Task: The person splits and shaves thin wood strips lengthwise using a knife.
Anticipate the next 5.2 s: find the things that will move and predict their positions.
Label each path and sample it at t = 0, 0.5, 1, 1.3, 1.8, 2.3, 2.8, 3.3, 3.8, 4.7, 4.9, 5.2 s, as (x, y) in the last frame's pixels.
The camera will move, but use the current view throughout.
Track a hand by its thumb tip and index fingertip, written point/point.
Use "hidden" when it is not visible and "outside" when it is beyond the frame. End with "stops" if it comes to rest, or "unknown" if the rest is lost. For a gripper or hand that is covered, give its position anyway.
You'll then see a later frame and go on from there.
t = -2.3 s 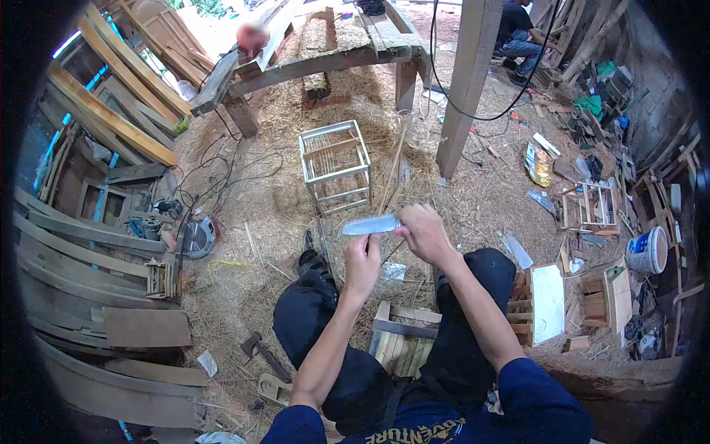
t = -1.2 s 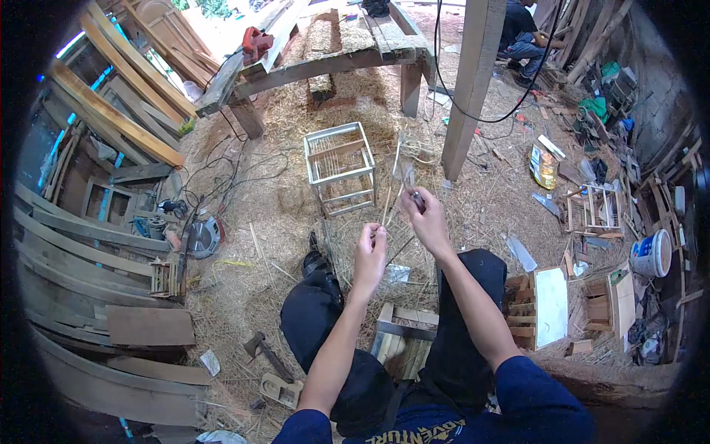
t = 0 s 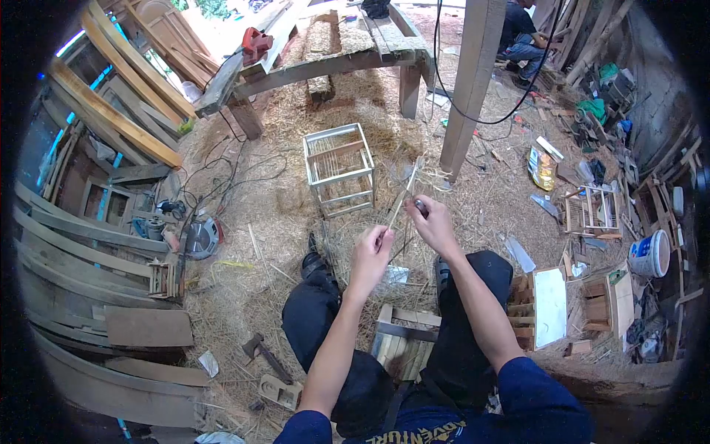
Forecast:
steel knife with dark handle: (416, 201) (435, 185) (412, 207) (398, 227) (391, 224) (391, 206) (407, 195) (421, 193) (424, 193) (423, 191) (417, 195) (412, 193)
thin wood strip: (390, 224) (390, 227) (386, 278) (373, 272) (372, 266) (387, 169) (408, 176) (419, 182) (423, 180) (428, 181) (419, 188) (411, 191)
left hand: (390, 230)/(386, 229) (387, 232)/(394, 237) (392, 239)/(397, 244) (372, 230)/(376, 232) (384, 237)/(385, 231) (388, 229)/(381, 215) (395, 234)/(390, 220) (406, 234)/(400, 220) (406, 243)/(402, 229) (403, 235)/(397, 230) (405, 242)/(401, 235) (404, 239)/(398, 238)
right hand: (408, 203)/(416, 211) (454, 196)/(451, 184) (429, 204)/(443, 165) (399, 231)/(409, 180) (393, 230)/(389, 217) (386, 218)/(391, 233) (396, 210)/(392, 221) (409, 203)/(402, 212) (410, 203)/(404, 212) (412, 201)/(408, 213) (407, 206)/(404, 218) (402, 206)/(401, 218)

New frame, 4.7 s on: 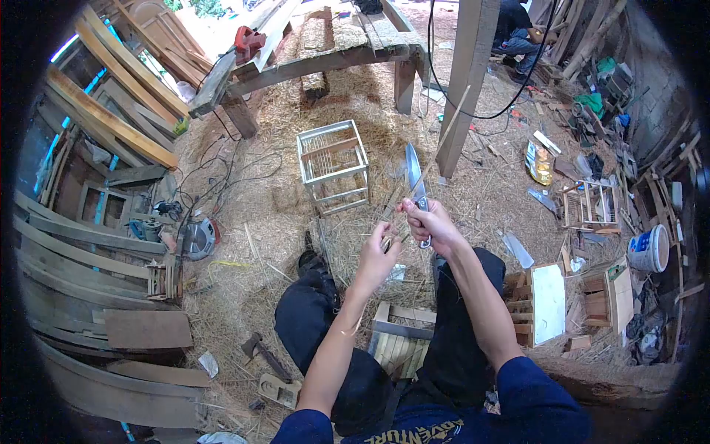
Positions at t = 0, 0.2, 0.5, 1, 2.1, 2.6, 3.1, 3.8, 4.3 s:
steel knife with dark handle: (417, 189) (411, 193) (406, 191) (406, 185) (430, 177) (387, 224) (384, 232) (472, 157) (395, 185)
thin wood strip: (422, 179) (413, 186) (405, 189) (358, 198) (393, 224) (394, 200) (394, 199) (403, 225) (386, 202)
left hand: (398, 234)/(391, 228) (400, 241)/(395, 234) (397, 238)/(392, 236) (353, 222)/(362, 234) (389, 248)/(388, 262) (382, 234)/(381, 215) (382, 242)/(379, 218) (382, 271)/(385, 242) (375, 239)/(372, 219)
right hand: (405, 200)/(401, 211) (401, 205)/(398, 216) (395, 204)/(395, 216) (410, 193)/(399, 209) (436, 186)/(440, 196) (391, 230)/(394, 222) (391, 237)/(397, 224) (463, 167)/(463, 171) (389, 196)/(389, 201)

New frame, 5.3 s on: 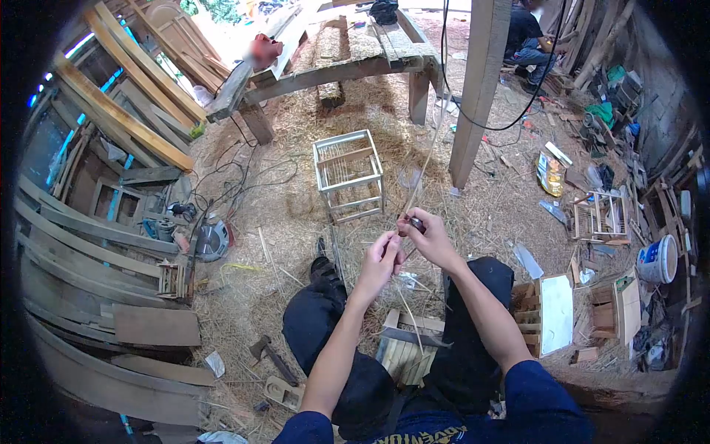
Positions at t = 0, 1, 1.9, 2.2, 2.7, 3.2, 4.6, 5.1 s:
steel knife with dark handle: (414, 221) (388, 238) (378, 246) (384, 243) (436, 192) (385, 225) (397, 241) (430, 179)
thin wood strip: (413, 198) (403, 202) (397, 214) (401, 210) (386, 237) (385, 208) (410, 220) (395, 227)
left hand: (397, 237)/(405, 234) (389, 241)/(395, 250) (381, 251)/(381, 252) (386, 250)/(389, 252) (380, 258)/(384, 269) (375, 226)/(379, 243) (386, 256)/(388, 272) (388, 251)/(388, 267)
right hand: (402, 225)/(404, 224) (393, 245)/(407, 236) (386, 253)/(395, 247) (390, 250)/(401, 238) (443, 200)/(450, 206) (390, 232)/(403, 232) (405, 243)/(418, 236) (426, 194)/(433, 196)

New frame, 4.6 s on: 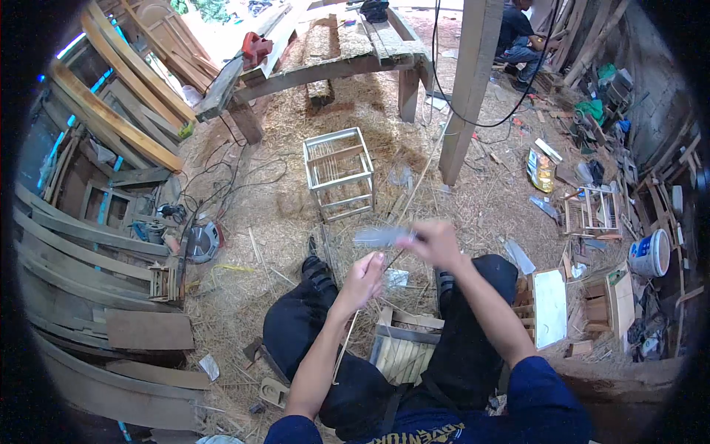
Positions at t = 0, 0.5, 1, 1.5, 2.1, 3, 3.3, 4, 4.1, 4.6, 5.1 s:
steel knife with dark handle: (390, 238) (422, 176) (378, 238) (437, 175) (412, 204) (379, 231) (388, 241) (415, 207) (391, 233) (423, 193) (396, 231)
thin wood strip: (403, 216) (388, 224) (384, 221) (387, 237) (390, 218) (386, 211) (397, 216) (384, 228) (388, 225) (398, 230) (404, 224)
left hand: (380, 253)/(382, 270) (382, 248)/(381, 264) (374, 249)/(375, 255) (379, 260)/(375, 275) (389, 237)/(393, 242) (382, 236)/(380, 212) (386, 248)/(388, 224) (377, 256)/(381, 236) (380, 257)/(383, 238) (386, 260)/(391, 242) (386, 260)/(392, 245)
right hand: (399, 240)/(411, 232) (419, 191)/(425, 193) (380, 249)/(395, 236) (433, 186)/(440, 190) (396, 206)/(397, 208) (380, 240)/(392, 221) (391, 251)/(405, 228) (411, 219)/(431, 211) (395, 240)/(411, 223) (424, 199)/(442, 196) (406, 224)/(425, 210)

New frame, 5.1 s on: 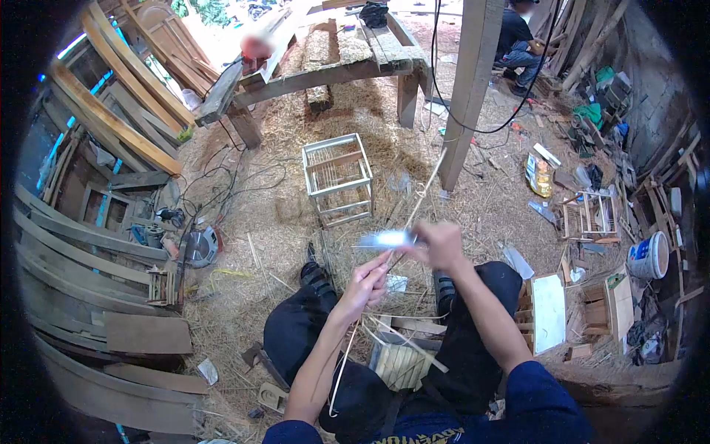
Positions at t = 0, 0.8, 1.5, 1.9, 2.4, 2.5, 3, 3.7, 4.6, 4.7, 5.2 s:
steel knife with dark handle: (395, 239) (427, 191) (428, 180) (424, 185) (380, 222) (372, 233) (401, 203) (385, 239) (421, 189) (455, 172) (392, 238)
thin wood strip: (403, 231) (394, 243) (383, 245) (389, 249) (383, 242) (375, 249) (370, 255) (373, 256) stops
left hand: (385, 267)/(391, 252) (382, 267)/(389, 251) (371, 269)/(379, 253) (378, 271)/(386, 256) (381, 247)/(387, 243) (379, 240)/(384, 241) (372, 251)/(377, 255) (375, 254)/(378, 262) (379, 259)/(379, 269) (374, 259)/(375, 270) (376, 246)/(382, 264)
right hand: (405, 232)/(424, 217) (418, 213)/(437, 209) (426, 190)/(443, 193) (421, 199)/(438, 200) (386, 231)/(384, 231) (377, 243)/(382, 237) (394, 220)/(414, 219) (393, 243)/(413, 239) (425, 197)/(440, 205) (444, 184)/(454, 196) (394, 247)/(411, 240)

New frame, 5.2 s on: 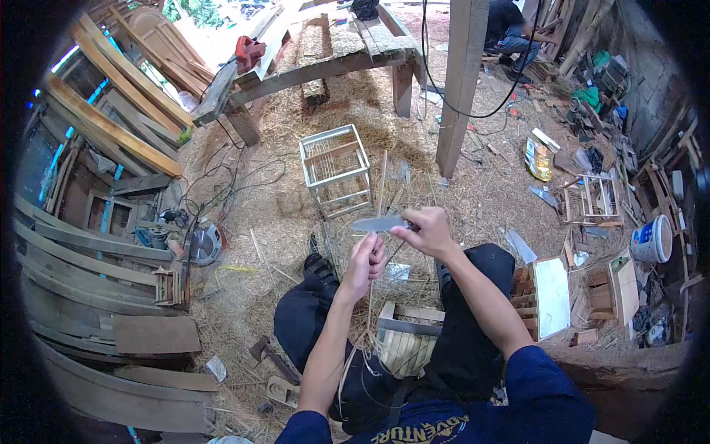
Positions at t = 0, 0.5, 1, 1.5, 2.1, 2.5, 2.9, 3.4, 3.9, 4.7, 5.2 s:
steel knife with dark handle: (388, 223) (391, 219) (407, 201) (376, 232) (400, 209) (395, 213) (387, 223) (457, 153) (404, 203) (376, 240) (425, 187)
thin wood strip: (375, 242) (374, 242) (364, 243) (374, 247) (376, 241) (372, 248) (375, 248) (379, 247) (368, 239) (377, 234) (359, 241)
left hand: (372, 231)/(379, 249) (371, 236)/(374, 254) (362, 233)/(370, 243) (373, 233)/(378, 236) (377, 240)/(383, 244) (374, 244)/(379, 247) (381, 245)/(385, 252) (381, 249)/(386, 256) (369, 233)/(377, 236) (379, 245)/(383, 243) (361, 242)/(369, 245)
right hand: (390, 231)/(407, 224) (393, 228)/(413, 218) (407, 210)/(425, 212) (382, 239)/(398, 232) (398, 218)/(416, 213) (387, 228)/(408, 220) (394, 222)/(411, 219) (445, 167)/(454, 175) (403, 211)/(415, 213) (379, 249)/(399, 237) (425, 195)/(438, 203)

